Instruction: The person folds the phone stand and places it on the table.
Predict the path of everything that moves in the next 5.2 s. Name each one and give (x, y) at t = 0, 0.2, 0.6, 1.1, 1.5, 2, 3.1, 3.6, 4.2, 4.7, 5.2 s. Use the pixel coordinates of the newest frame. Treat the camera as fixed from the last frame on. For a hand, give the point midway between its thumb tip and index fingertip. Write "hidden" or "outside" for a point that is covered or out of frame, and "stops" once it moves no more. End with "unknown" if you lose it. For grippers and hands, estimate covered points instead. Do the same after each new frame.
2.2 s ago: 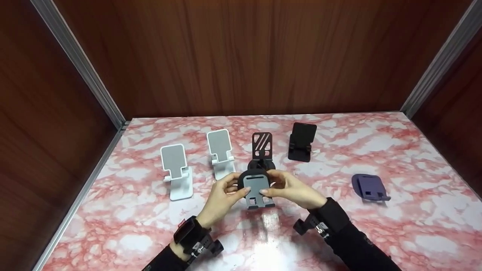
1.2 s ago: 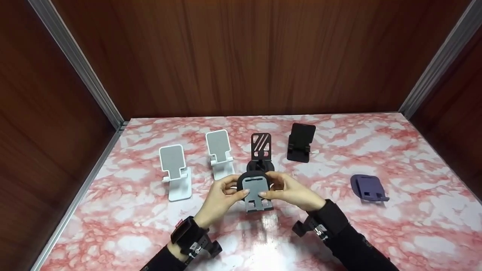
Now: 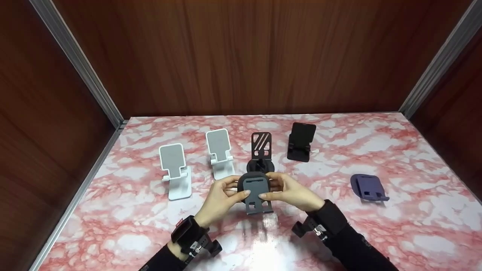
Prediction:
dark gray round-base phone stand: (255, 191) (255, 192) (255, 192) (255, 193) (255, 193) (256, 195) (263, 189) (286, 187) (315, 181) (331, 179) (333, 183)
left hand: (252, 184) (253, 184) (253, 185) (252, 186) (252, 186) (253, 187) (252, 178) (247, 171) (246, 176) unknown
right hand: (263, 186) (263, 186) (262, 187) (262, 189) (261, 189) (260, 191) (269, 180) (291, 176) (323, 170) (339, 167) (342, 174)

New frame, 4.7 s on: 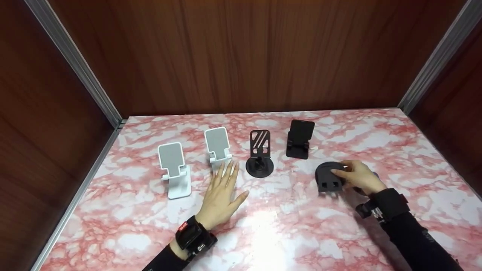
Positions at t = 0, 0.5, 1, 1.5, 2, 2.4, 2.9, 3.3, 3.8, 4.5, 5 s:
black rectangular phone stand: (300, 139) (300, 139) (300, 139) (300, 139) (300, 139) (300, 139) (300, 139) (299, 141) (297, 139) (295, 145) (283, 158)
right hand: (338, 164) (341, 171) (341, 172) (337, 165) (326, 148) (319, 134) (313, 130) (314, 131) (314, 130) (316, 138) (306, 149)

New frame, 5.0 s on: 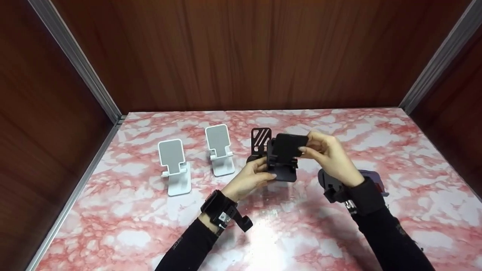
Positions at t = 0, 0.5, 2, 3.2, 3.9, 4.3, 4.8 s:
black rectangular phone stand: (285, 157) (284, 164) (287, 163) (288, 167) (288, 168) (282, 163) (279, 161)
left hand: (278, 163) (280, 173) (283, 174) (286, 177) (286, 177) (280, 171) (276, 168)
right hand: (307, 148) (304, 153) (292, 151) (295, 153) (295, 152) (295, 149) (300, 143)

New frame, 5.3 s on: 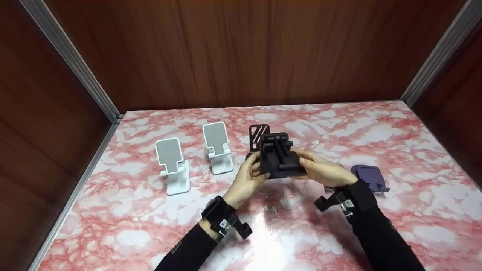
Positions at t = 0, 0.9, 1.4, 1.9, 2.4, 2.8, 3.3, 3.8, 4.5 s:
black rectangular phone stand: (279, 157) (276, 160) (275, 161) (275, 162) (275, 163) (275, 163) (275, 164) (275, 164) (292, 158)
left hand: (273, 162) (272, 156) (271, 159) (273, 160) (273, 162) (273, 163) (273, 165) (274, 165) (262, 158)
right hand: (295, 152) (291, 153) (290, 155) (288, 157) (286, 161) (287, 162) (286, 165) (285, 165) (303, 156)

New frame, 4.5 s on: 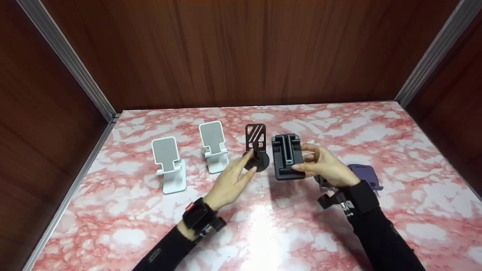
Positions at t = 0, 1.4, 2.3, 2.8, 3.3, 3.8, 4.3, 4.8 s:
black rectangular phone stand: (288, 157) (291, 172) (292, 175) (288, 175) stops
left hand: (257, 156) (228, 164) (227, 164) unknown
right hand: (299, 155) (305, 165) (303, 171) (304, 164) (292, 154) (274, 146) (270, 138) (267, 144)

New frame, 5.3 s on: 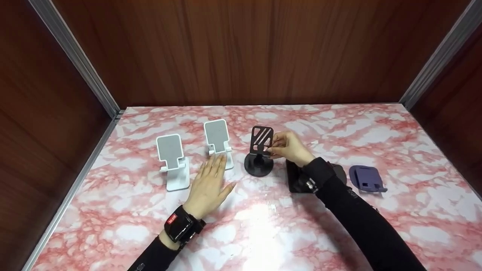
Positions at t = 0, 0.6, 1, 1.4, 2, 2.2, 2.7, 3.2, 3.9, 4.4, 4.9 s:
black slotted phone stand: (260, 152) (251, 163) (250, 166) (252, 168) (252, 170) (253, 169) (251, 170) (246, 172) (246, 172) (246, 168) (249, 172)
left hand: (234, 167) (239, 167) (240, 171) (244, 178) (245, 179) (245, 178) (243, 175) (237, 171) (237, 169) (239, 170) (241, 171)
right hand: (272, 148) (265, 157) (265, 161) (266, 163) (268, 164) (268, 164) (269, 168) (266, 174) (264, 175) (260, 160) (259, 168)

